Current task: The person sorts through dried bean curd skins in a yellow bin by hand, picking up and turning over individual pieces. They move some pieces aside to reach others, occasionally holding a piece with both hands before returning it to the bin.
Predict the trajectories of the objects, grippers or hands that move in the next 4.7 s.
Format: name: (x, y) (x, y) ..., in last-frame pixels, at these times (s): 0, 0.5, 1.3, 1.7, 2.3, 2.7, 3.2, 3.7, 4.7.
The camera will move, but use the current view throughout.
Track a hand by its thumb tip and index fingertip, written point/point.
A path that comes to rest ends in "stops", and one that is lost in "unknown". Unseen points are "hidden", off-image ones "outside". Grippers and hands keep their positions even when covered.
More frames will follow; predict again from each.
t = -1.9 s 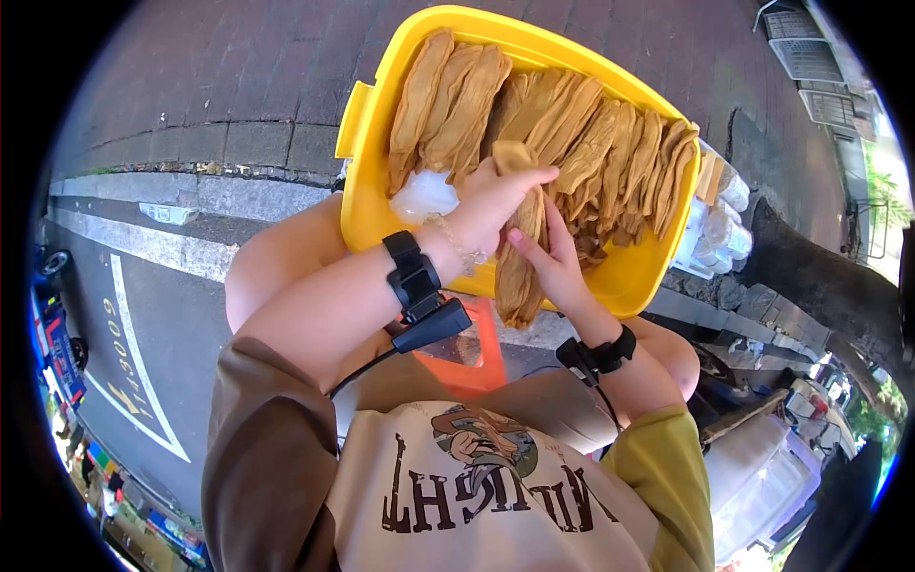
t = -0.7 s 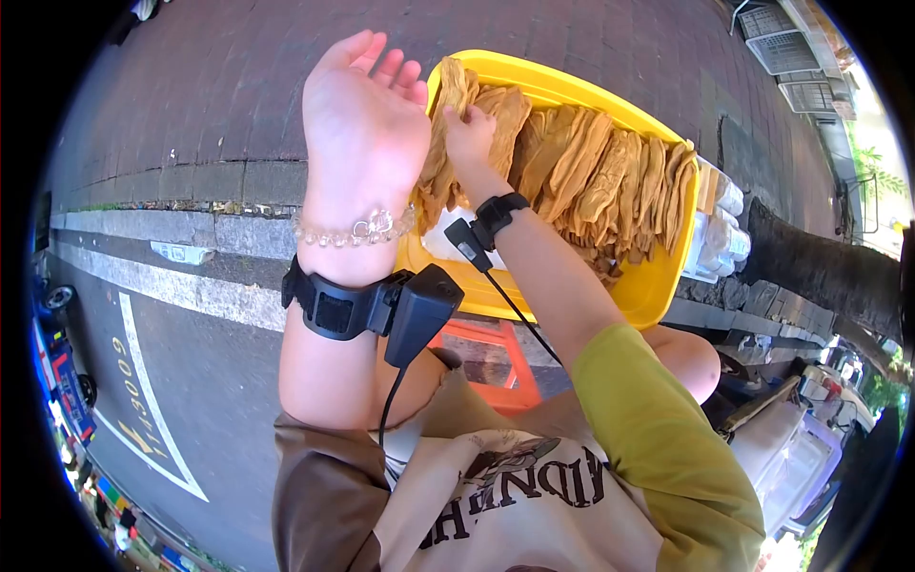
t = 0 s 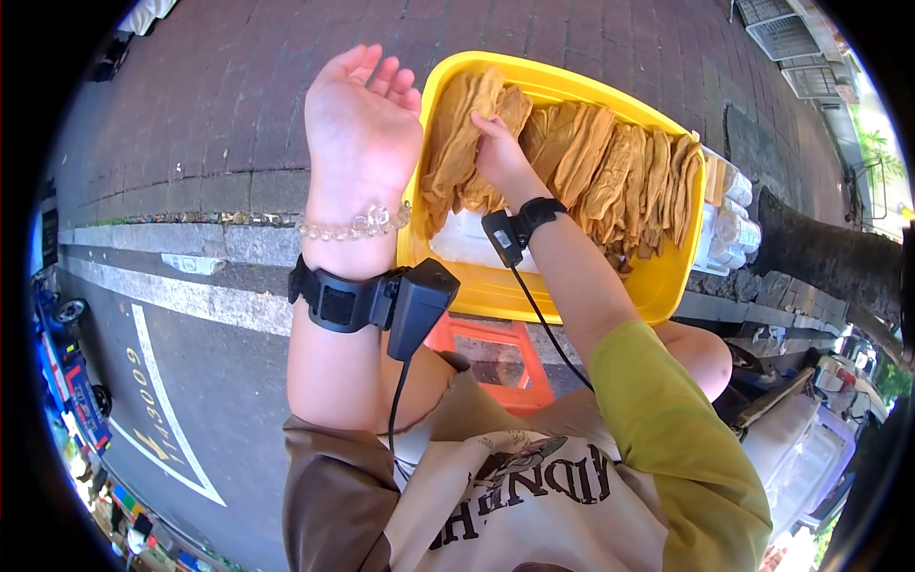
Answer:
bunch of wrinkled bean curd skins: (463, 136) (499, 141) (489, 140) (518, 133) (528, 145) (517, 144) (584, 151) stops
bunch of long flat bean curd skins: (552, 146) (552, 146) (552, 146) (552, 146) (552, 146) (552, 146) (552, 146) (576, 166) (584, 181)
left hand: (358, 48)/(377, 47) (362, 48)/(380, 49) (392, 46)/(409, 45) (387, 48)/(406, 46) (406, 44)/(419, 46) (423, 44)/(435, 49) (477, 66)/(486, 70) (519, 84)/(526, 88) (612, 155)/(610, 145)
right hand: (472, 109)/(472, 106) (504, 112)/(486, 111) (471, 118)/(481, 118) (478, 114)/(497, 109) (517, 116)/(521, 118) (510, 122)/(518, 123) (577, 212)/(568, 170) (586, 193)/(576, 162) (614, 176)/(601, 163)

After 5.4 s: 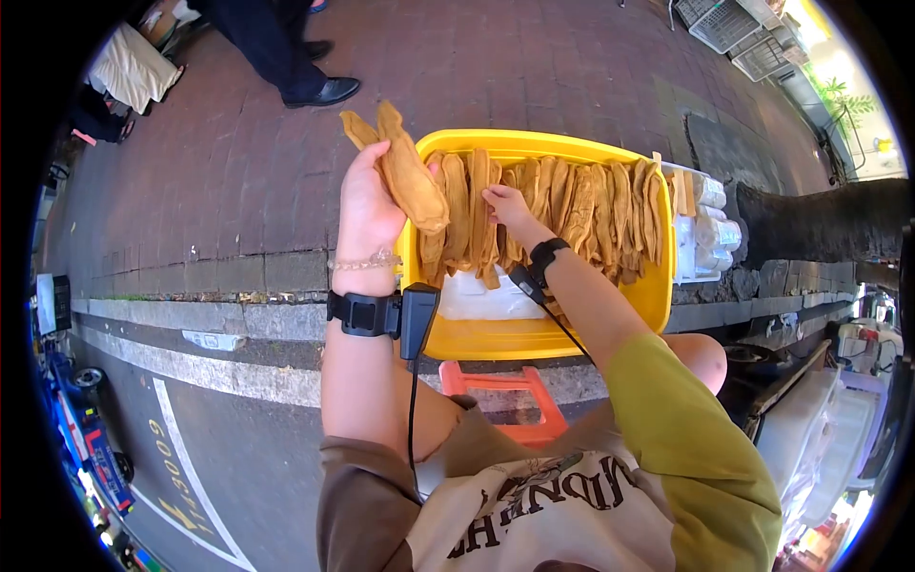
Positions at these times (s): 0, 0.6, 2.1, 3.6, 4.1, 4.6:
bunch of long flat bean curd skins: (405, 174) (436, 167) (440, 186) (502, 206) stops
left hand: (382, 137)/(399, 125) (450, 145)/(438, 132) (432, 149)/(445, 145) (456, 155)/(459, 150) (473, 165)/(478, 162) (497, 179)/(500, 174)
right hand: (481, 186)/(478, 192) (507, 148)/(480, 152) (504, 217)/(509, 187) (510, 204)/(511, 190) (507, 205)/(517, 201) (644, 232)/(657, 218)

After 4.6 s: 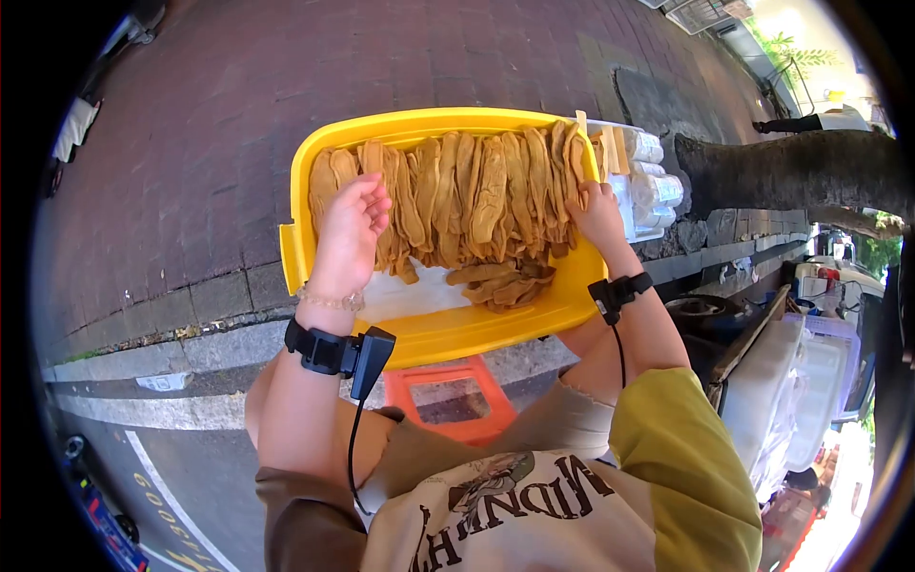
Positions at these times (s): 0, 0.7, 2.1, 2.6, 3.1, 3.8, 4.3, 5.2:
broad golden bean curd skin: (575, 174) (512, 199) (495, 191) stops
bunch of tapered bean curd skins: (560, 172) (560, 172) (576, 165) (578, 155) (485, 199) (374, 241) (300, 231) (421, 200)
left hand: (370, 178)/(376, 170) (491, 236)/(471, 196) (470, 221)/(473, 213) (491, 216)/(495, 208) (471, 199)/(484, 186) (359, 199)/(371, 207) (255, 178)/(304, 175) (413, 209)/(401, 217)
right hand: (567, 202)/(581, 185) (520, 181)/(527, 186) (573, 195)/(589, 179) (592, 171)/(590, 168) (496, 233)/(503, 204) (478, 220)/(478, 230) (406, 220)/(411, 221) (422, 223)/(431, 219)

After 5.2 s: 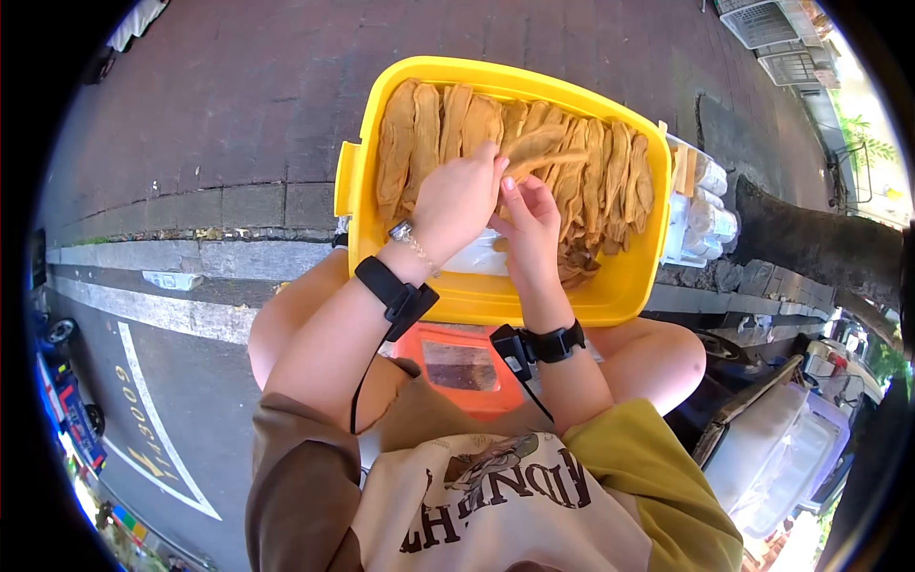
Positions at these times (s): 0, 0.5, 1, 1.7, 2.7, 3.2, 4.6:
bunch of tapered bean curd skins: (526, 152) (443, 96) (430, 119) (428, 128) (527, 140) (534, 136) (534, 136)
slender curved bean curd skin: (642, 179) (642, 179) (642, 179) (642, 179) (642, 179) (636, 181) (510, 131)
left hand: (505, 160)/(487, 165) (466, 96)/(449, 83) (430, 96)/(429, 85) (442, 105)/(430, 76) (458, 117)/(458, 93) (519, 159)/(522, 139) (534, 136)/(537, 133)
right hand: (507, 178)/(515, 177) (510, 146)/(518, 133) (491, 150)/(506, 128) (544, 162)/(539, 154) (516, 163)/(536, 158) (617, 197)/(649, 176) (582, 188)/(581, 176)

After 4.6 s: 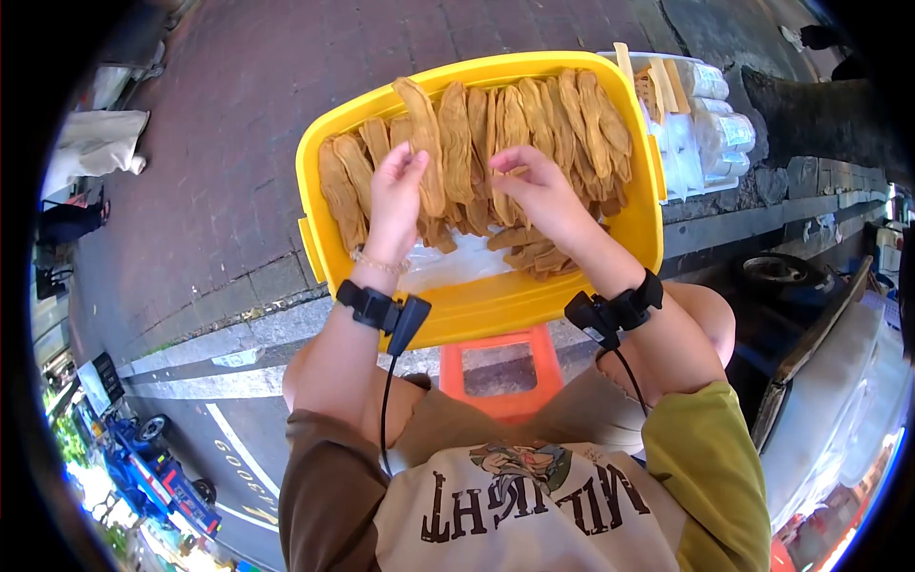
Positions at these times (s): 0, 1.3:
slender curved bean curd skin: (425, 143) (453, 185)
left hand: (423, 149)/(430, 142) (447, 185)/(457, 182)
right hand: (492, 179)/(490, 165) (490, 244)/(472, 225)

